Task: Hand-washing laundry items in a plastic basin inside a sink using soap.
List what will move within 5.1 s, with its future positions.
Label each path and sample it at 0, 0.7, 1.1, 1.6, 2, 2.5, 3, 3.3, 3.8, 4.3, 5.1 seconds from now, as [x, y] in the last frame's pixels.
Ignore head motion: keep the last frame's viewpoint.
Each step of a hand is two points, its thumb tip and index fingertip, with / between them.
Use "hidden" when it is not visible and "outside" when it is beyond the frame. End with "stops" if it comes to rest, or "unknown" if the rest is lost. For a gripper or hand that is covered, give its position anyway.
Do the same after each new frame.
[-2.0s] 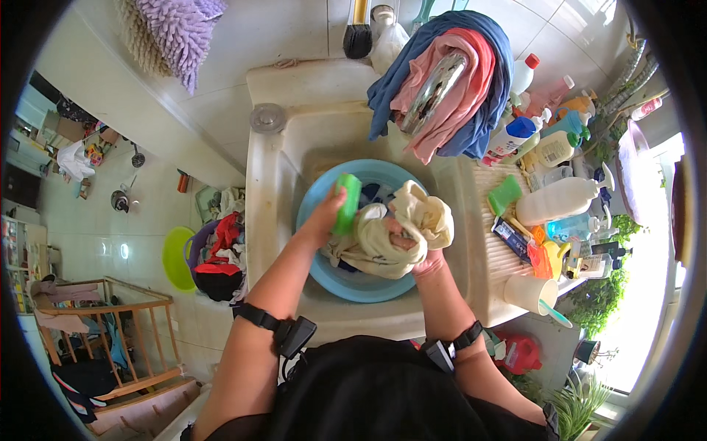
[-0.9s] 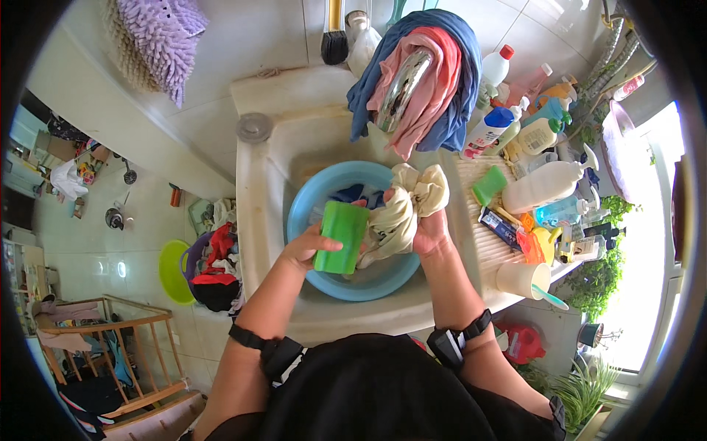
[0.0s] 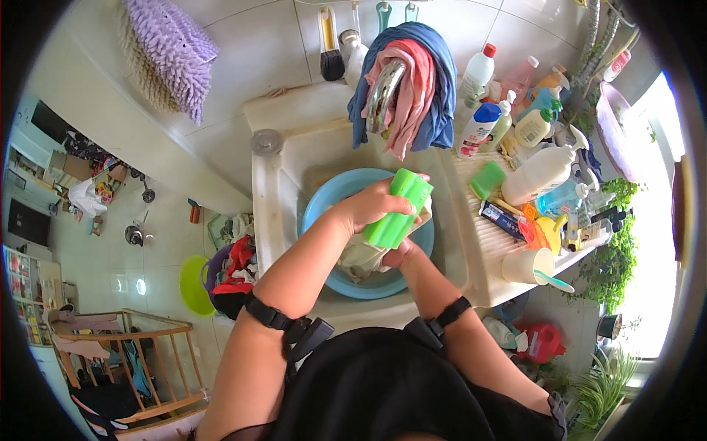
green plastic soap box: [398, 209] [368, 206] [394, 211] [363, 246] [491, 168] [496, 176] stops
cream-colored garment: [373, 248] [390, 239] [409, 232] [406, 222] [426, 245] [429, 243] [381, 229] [366, 218] [387, 223] [367, 220] [359, 247]
left hand: [414, 210]/[427, 180] [384, 213]/[371, 193] [407, 223]/[399, 201] [363, 215]/[365, 217] [498, 175]/[486, 157] [497, 169]/[484, 152] [376, 213]/[377, 207] [303, 195]/[318, 192] [349, 218]/[356, 214] [325, 184]/[338, 181] [377, 189]/[374, 199]
right hand: [378, 218]/[353, 227] [383, 214]/[357, 213] [399, 213]/[383, 207] [417, 203]/[396, 205] [400, 228]/[383, 230] [394, 229]/[379, 230] [371, 223]/[367, 214] [412, 209]/[398, 199] [444, 185]/[417, 180] [409, 243]/[403, 215] [378, 192]/[364, 194]

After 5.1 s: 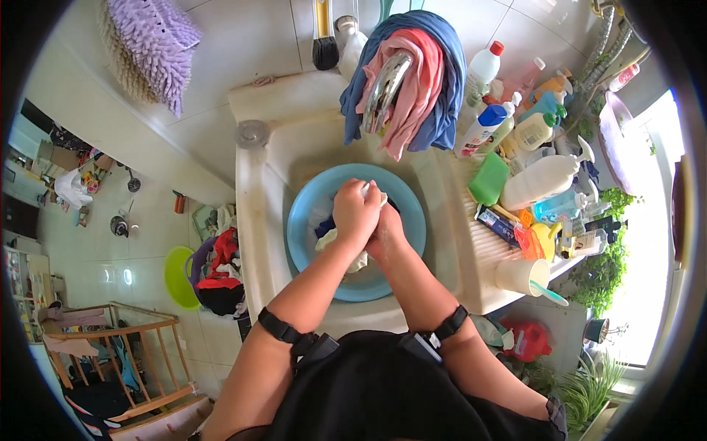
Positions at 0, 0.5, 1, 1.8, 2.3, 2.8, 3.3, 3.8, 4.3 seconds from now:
cream-colored garment: [349, 249] [352, 233] [355, 241] [352, 219] [334, 225] [347, 227] [379, 211] [388, 210] [355, 244]
left hand: [371, 189]/[367, 199] [383, 194]/[375, 197] [380, 189]/[376, 196] [321, 152]/[327, 165] [387, 179]/[377, 194] [380, 145]/[364, 165] [345, 250]/[341, 230] [393, 217]/[388, 205] [380, 185]/[370, 198]
right hand: [371, 191]/[356, 192] [375, 188]/[359, 187] [377, 191]/[366, 195] [371, 215]/[367, 209] [383, 181]/[358, 179] [360, 197]/[356, 197] [413, 171]/[393, 163] [401, 181]/[379, 185] [371, 192]/[351, 199]

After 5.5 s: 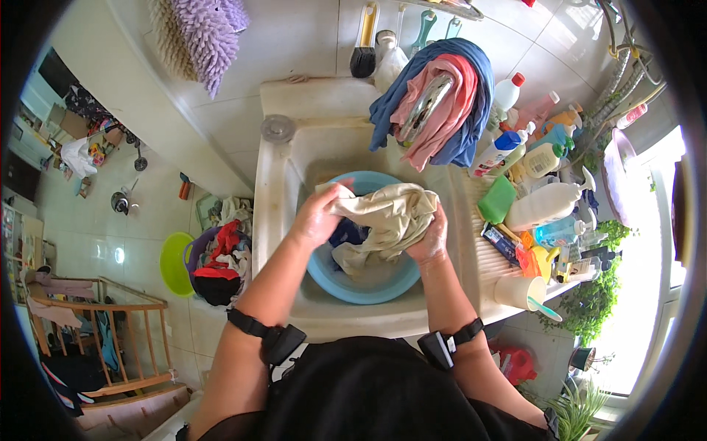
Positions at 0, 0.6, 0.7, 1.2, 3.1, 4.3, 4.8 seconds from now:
cream-colored garment: [386, 220] [383, 226] [362, 239] [377, 220] [363, 245] [378, 225] [384, 239]
left hand: [341, 190]/[355, 185] [398, 201]/[384, 211] [390, 187]/[375, 205] [363, 203]/[371, 199] [405, 228]/[427, 210] [352, 195]/[355, 193] [428, 223]/[420, 221]
right hand: [434, 195]/[409, 188] [392, 200]/[369, 201] [386, 200]/[363, 201] [390, 202]/[370, 198] [428, 227]/[420, 204] [420, 200]/[405, 201] [416, 217]/[407, 214]

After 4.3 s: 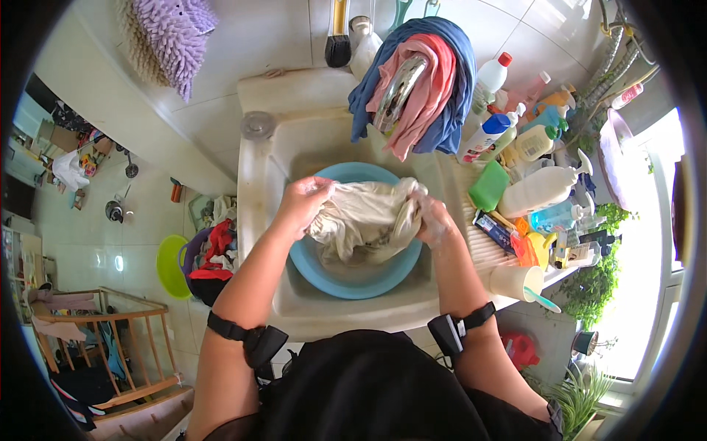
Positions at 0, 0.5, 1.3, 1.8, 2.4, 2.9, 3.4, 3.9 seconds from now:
cream-colored garment: [365, 218] [370, 234] [359, 227] [358, 225] [345, 219] [353, 219] [356, 223] [367, 217]
left hand: [334, 189]/[338, 187] [416, 215]/[407, 214] [364, 213]/[366, 201] [349, 210]/[356, 192] [333, 179]/[334, 173] [342, 208]/[349, 193] [336, 199]/[336, 197] [382, 207]/[369, 201]
right hand: [408, 190]/[392, 191] [403, 209]/[393, 207] [359, 201]/[361, 200] [375, 193]/[368, 192] [374, 250]/[379, 240] [382, 186]/[367, 182] [377, 220]/[376, 215] [373, 190]/[357, 196]

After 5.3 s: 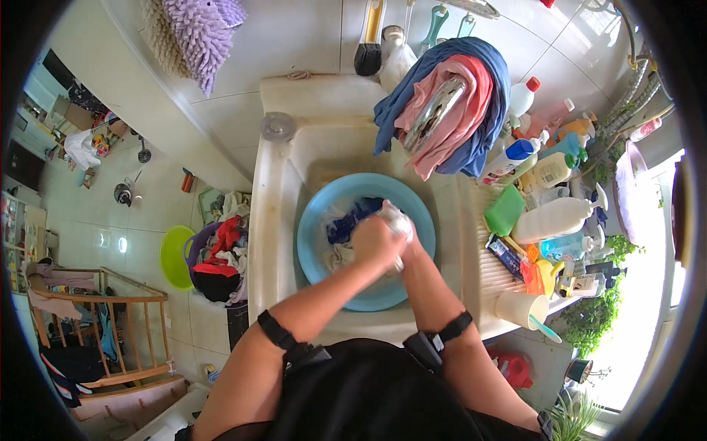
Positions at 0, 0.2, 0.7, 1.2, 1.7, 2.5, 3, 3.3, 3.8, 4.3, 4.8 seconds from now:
cream-colored garment: [376, 236] [360, 241] [376, 227] [368, 244] [361, 243] [373, 239] [377, 235] [368, 228] [360, 232] [361, 237] [369, 241]
left hand: [400, 229]/[386, 227] [370, 208]/[361, 209] [359, 217]/[358, 211] [419, 238]/[411, 229] [382, 206]/[368, 215] [375, 207]/[380, 210] [382, 215]/[383, 206] [355, 225]/[363, 194] [377, 214]/[360, 216] [412, 238]/[404, 235] [382, 201]/[395, 209]
right hand: [391, 206]/[382, 214] [377, 208]/[363, 213] [417, 193]/[398, 197] [403, 215]/[389, 209] [379, 210]/[364, 209] [397, 201]/[375, 206] [407, 218]/[372, 210] [401, 208]/[381, 199] [363, 212]/[346, 214] [367, 225]/[360, 228] [374, 244]/[357, 232]

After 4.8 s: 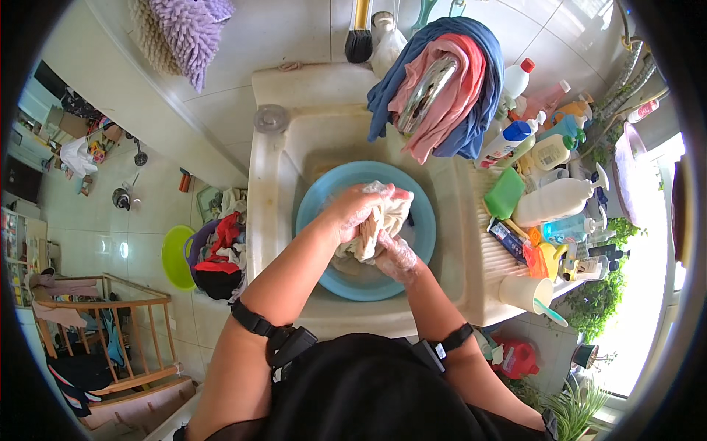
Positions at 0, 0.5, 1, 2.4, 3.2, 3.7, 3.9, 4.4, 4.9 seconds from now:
cream-colored garment: [376, 228] [382, 215] [368, 227] [382, 217] [383, 214] [378, 218] [369, 237] [387, 207] [372, 228]
left hand: [388, 187]/[401, 195] [358, 227]/[357, 210] [412, 221]/[399, 220] [357, 204]/[359, 196] [372, 204]/[370, 196] [400, 207]/[388, 216] [385, 184]/[379, 197] [388, 237]/[382, 199] [403, 244]/[393, 240]
right hand: [381, 232]/[363, 220] [430, 192]/[409, 183] [393, 209]/[379, 203] [400, 213]/[385, 207] [418, 195]/[393, 187] [396, 198]/[373, 200] [397, 194]/[363, 198] [411, 184]/[395, 180] [389, 209]/[379, 210]

